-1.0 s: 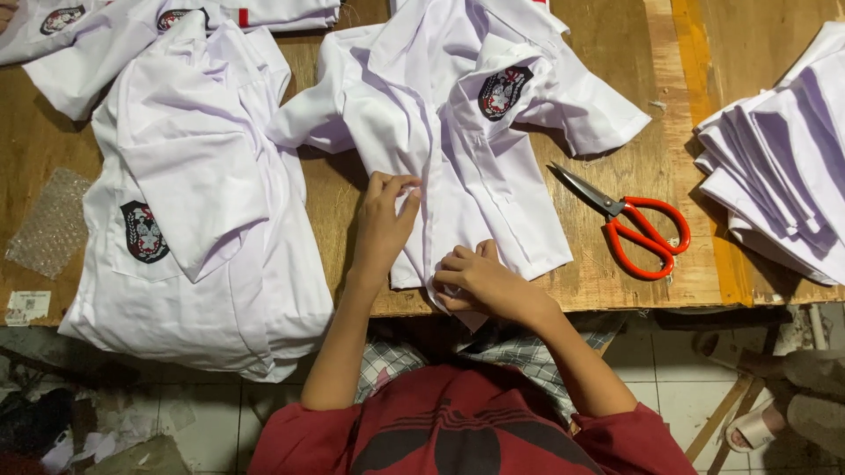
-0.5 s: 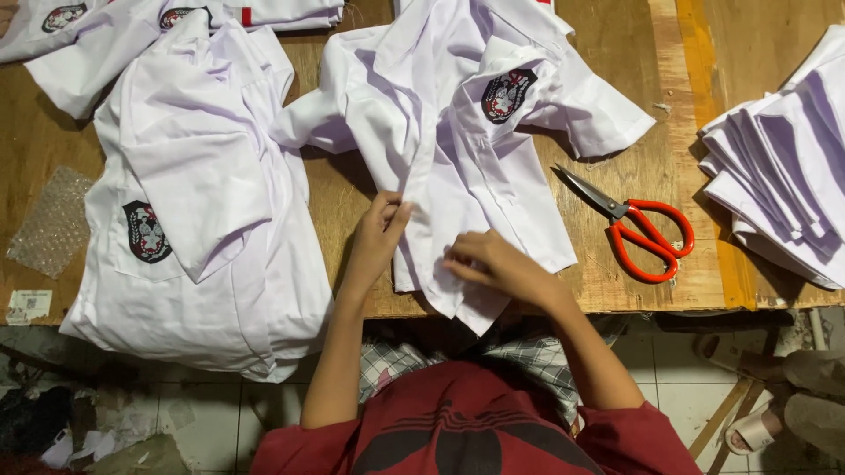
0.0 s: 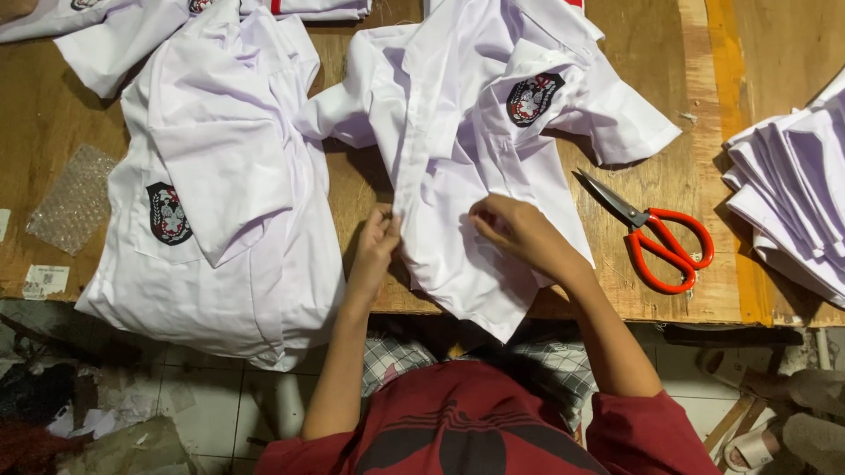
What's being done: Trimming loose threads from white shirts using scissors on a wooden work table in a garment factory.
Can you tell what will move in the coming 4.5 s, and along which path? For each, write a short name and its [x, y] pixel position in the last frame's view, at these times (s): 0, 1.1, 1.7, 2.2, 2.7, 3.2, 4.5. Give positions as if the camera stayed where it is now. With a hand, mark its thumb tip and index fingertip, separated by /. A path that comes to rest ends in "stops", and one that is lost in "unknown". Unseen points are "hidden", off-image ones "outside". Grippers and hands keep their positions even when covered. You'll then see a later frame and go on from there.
white short-sleeved shirt with crest: [473, 152] [481, 158] [495, 175] [492, 172] [489, 173] [488, 175] [498, 173]
left hand: [397, 219]/[403, 214] [414, 265]/[439, 211] [447, 297]/[472, 247] [491, 297]/[490, 273] [489, 156]/[492, 156] [489, 154]/[511, 123] [506, 166]/[500, 165]
right hand: [472, 227]/[472, 219] [474, 20]/[478, 41] [503, 61]/[513, 76] [494, 130]/[498, 101] [477, 187]/[491, 171] [495, 190]/[497, 188] [647, 253]/[662, 232]

